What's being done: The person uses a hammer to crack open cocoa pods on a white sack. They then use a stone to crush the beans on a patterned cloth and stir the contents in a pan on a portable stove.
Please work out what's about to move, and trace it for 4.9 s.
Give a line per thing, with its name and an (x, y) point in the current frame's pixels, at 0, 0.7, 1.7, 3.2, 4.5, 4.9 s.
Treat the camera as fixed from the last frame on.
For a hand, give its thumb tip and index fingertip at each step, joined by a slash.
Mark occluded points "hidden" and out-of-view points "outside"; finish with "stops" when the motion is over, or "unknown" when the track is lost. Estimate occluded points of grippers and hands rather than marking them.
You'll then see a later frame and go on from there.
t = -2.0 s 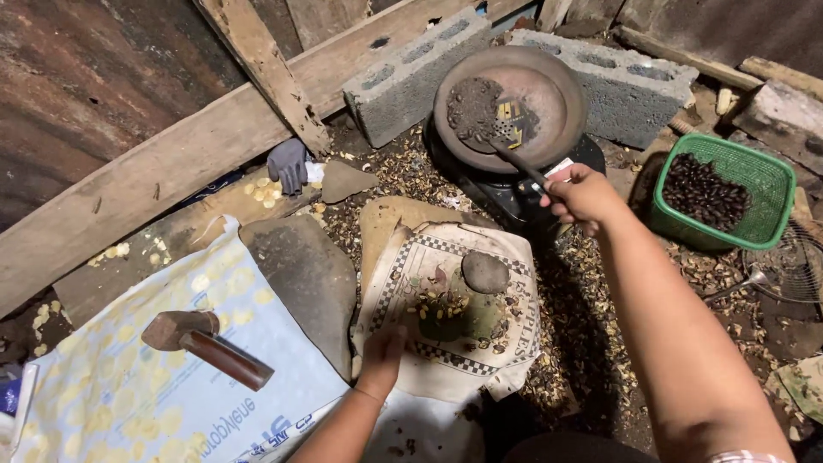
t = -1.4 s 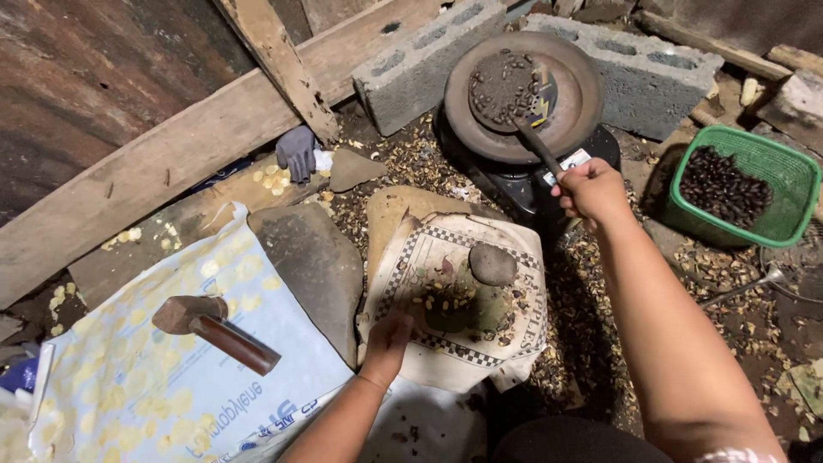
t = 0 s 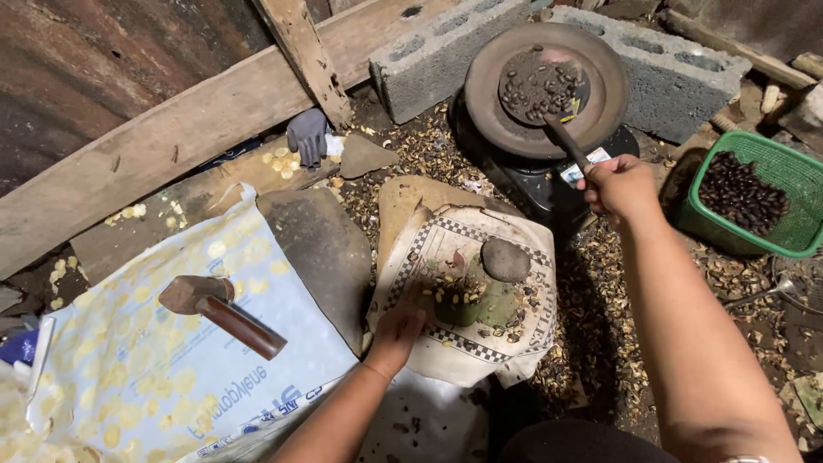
handful of pale shelled kernels: (453, 295) (453, 295) (453, 295) (412, 311) (455, 312) (141, 262)
left hand: (419, 313)/(422, 327) (418, 312)/(426, 322) (452, 346)/(450, 338) (398, 286)/(412, 289) (433, 293)/(445, 289) (86, 247)/(117, 246)
right hand: (592, 168)/(596, 170) (577, 171)/(584, 171) (471, 302)/(473, 296) (442, 303)/(448, 290) (447, 295)/(426, 283) (264, 296)/(264, 282)

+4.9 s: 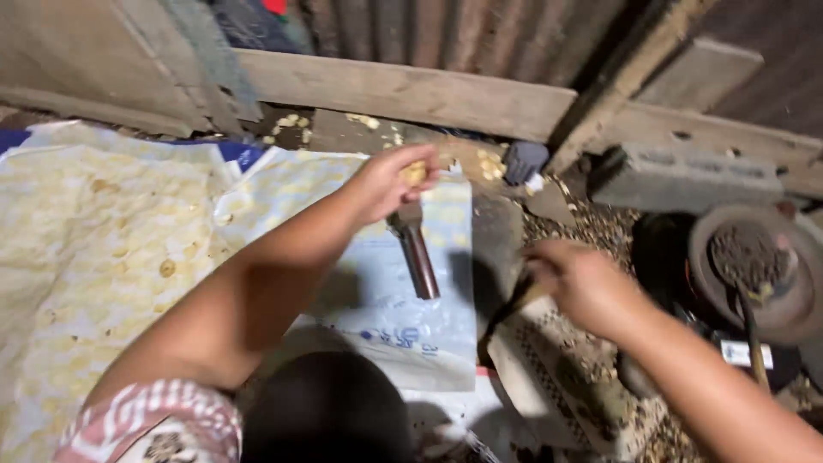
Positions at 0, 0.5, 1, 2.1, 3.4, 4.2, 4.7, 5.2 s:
hammer with brown handle: (413, 243) (440, 239) (466, 292) (447, 237) (425, 240) (400, 236) (408, 227) (388, 261)
handful of pale shelled kernels: (414, 172) hidden hidden hidden hidden hidden (285, 231) (285, 231)
pale blue printed plastic sheet: (354, 264) (354, 264) (354, 264) (354, 264) (354, 264) (339, 237) (336, 231) (333, 232)
left hand: (426, 145)/(435, 157) (359, 234)/(360, 225) (351, 230)/(354, 220) (349, 231)/(346, 223) (342, 235)/(341, 227) (334, 238)/(330, 228) (372, 252)/(372, 248) (322, 236)/(322, 227)
right hand: (530, 267)/(523, 256) (427, 243)/(448, 243) (454, 306)/(475, 306) (429, 247)/(455, 252) (409, 250)/(437, 251) (392, 246)/(416, 249) (396, 245)/(420, 248) (374, 274)/(399, 271)

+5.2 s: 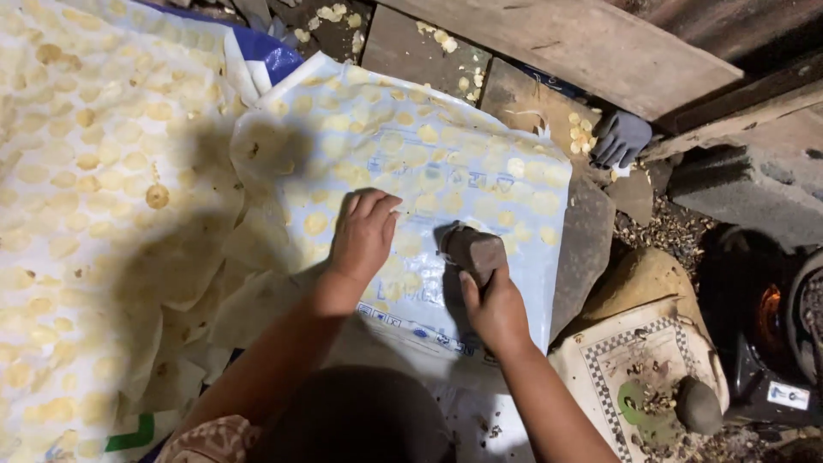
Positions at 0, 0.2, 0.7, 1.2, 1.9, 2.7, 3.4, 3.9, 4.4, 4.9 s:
hammer with brown handle: (480, 264) (503, 243) (562, 231) (482, 225) (490, 287) (467, 251) (453, 240) (453, 249) (579, 290) (551, 272)
left hand: (397, 214)/(399, 202) (392, 211)/(399, 204) (442, 226)/(446, 205) (383, 213)/(384, 204) (411, 260)/(412, 257) (373, 223)/(381, 215) (384, 222)/(385, 192) (360, 223)/(361, 219) (510, 255)/(514, 252) (471, 218)/(489, 204)
right hand: (458, 276)/(485, 275) (481, 256)/(508, 258) (536, 242)/(547, 227) (466, 239)/(490, 239) (456, 265)/(432, 257) (454, 272)/(480, 268) (443, 254)/(469, 247) (437, 265)/(463, 263) (552, 303)/(575, 304) (533, 282)/(558, 292)

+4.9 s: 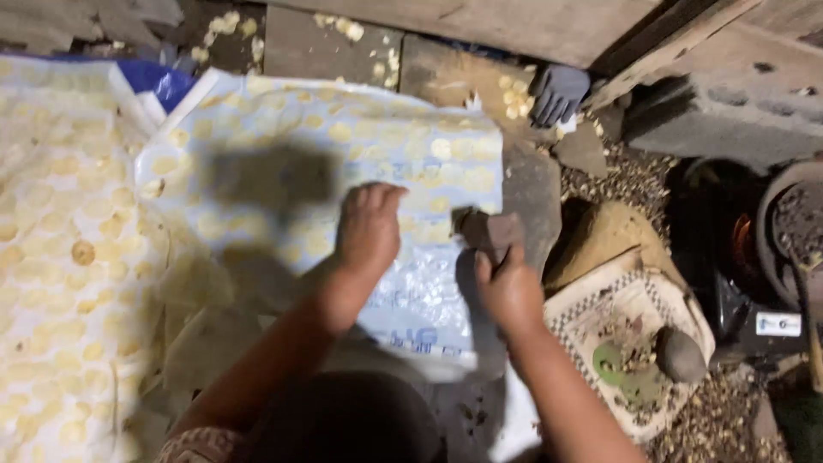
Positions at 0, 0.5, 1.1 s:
hammer with brown handle: (495, 244) (493, 226) (480, 321)
left hand: (393, 209)/(407, 191) (315, 145)/(308, 125) (319, 125)/(303, 79)
right hand: (478, 260)/(508, 263) (481, 246)/(509, 241) (477, 347)/(498, 329)

